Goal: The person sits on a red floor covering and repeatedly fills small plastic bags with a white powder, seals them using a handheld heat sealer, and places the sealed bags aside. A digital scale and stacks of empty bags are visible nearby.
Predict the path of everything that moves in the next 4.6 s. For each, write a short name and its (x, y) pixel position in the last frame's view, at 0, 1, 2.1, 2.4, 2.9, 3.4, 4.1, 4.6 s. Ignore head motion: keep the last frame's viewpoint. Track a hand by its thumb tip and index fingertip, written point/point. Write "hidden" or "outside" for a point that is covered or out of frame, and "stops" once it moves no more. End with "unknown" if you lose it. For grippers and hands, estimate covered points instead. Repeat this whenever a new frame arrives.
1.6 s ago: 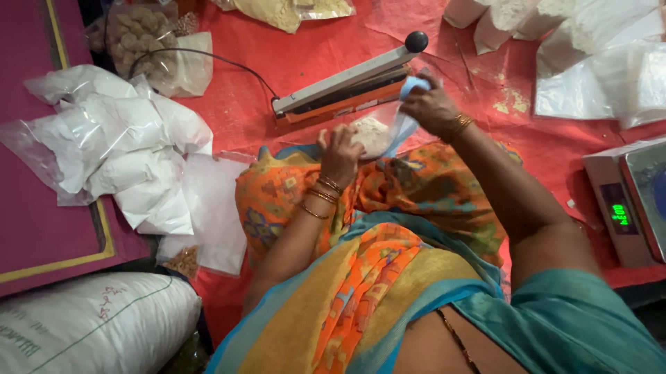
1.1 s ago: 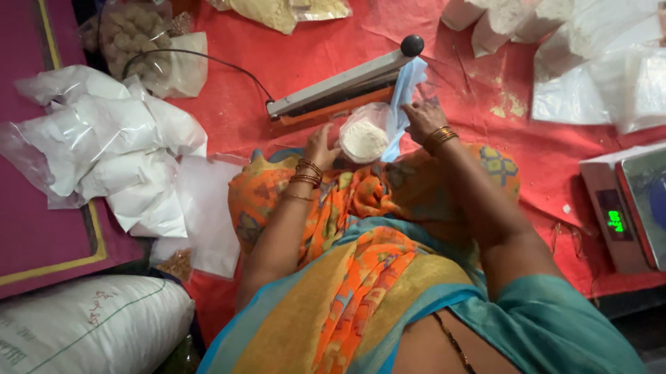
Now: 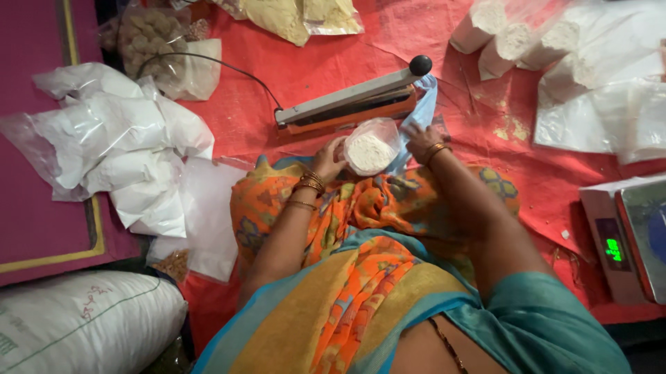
left hand: (349, 162)/(346, 137) (357, 159)/(354, 140) (337, 139)/(335, 146) (347, 136)/(344, 142) (343, 133)/(344, 145) (338, 130)/(342, 136) (337, 131)/(343, 141) (341, 133)/(332, 138)
right hand: (414, 150)/(412, 149) (387, 154)/(386, 145) (389, 140)/(387, 139) (395, 128)/(397, 129) (396, 123)/(398, 127) (396, 112)/(396, 116) (412, 65)/(410, 51) (407, 72)/(407, 69)

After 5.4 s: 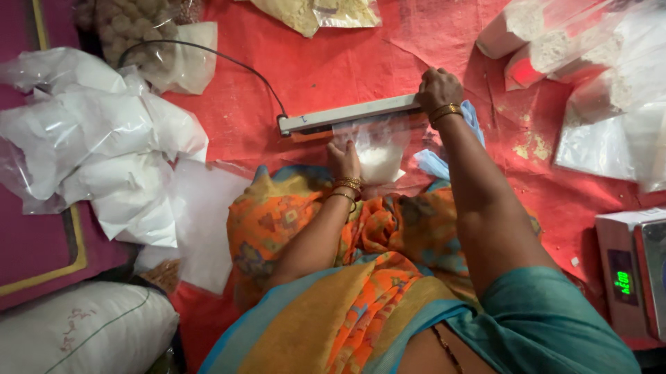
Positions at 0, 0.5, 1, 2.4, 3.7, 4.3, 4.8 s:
orange and grey heat sealer: (357, 115) (365, 111) (366, 114) (353, 122) (375, 101) stops
left hand: (350, 140)/(332, 142) (345, 138)/(330, 133) (374, 154)/(373, 138) (341, 135)/(340, 139) (365, 160)/(367, 161) stops
right hand: (423, 81)/(425, 80) (464, 81)/(459, 74) (388, 119)/(383, 104) (425, 85)/(427, 88) (421, 155)/(416, 147) stops

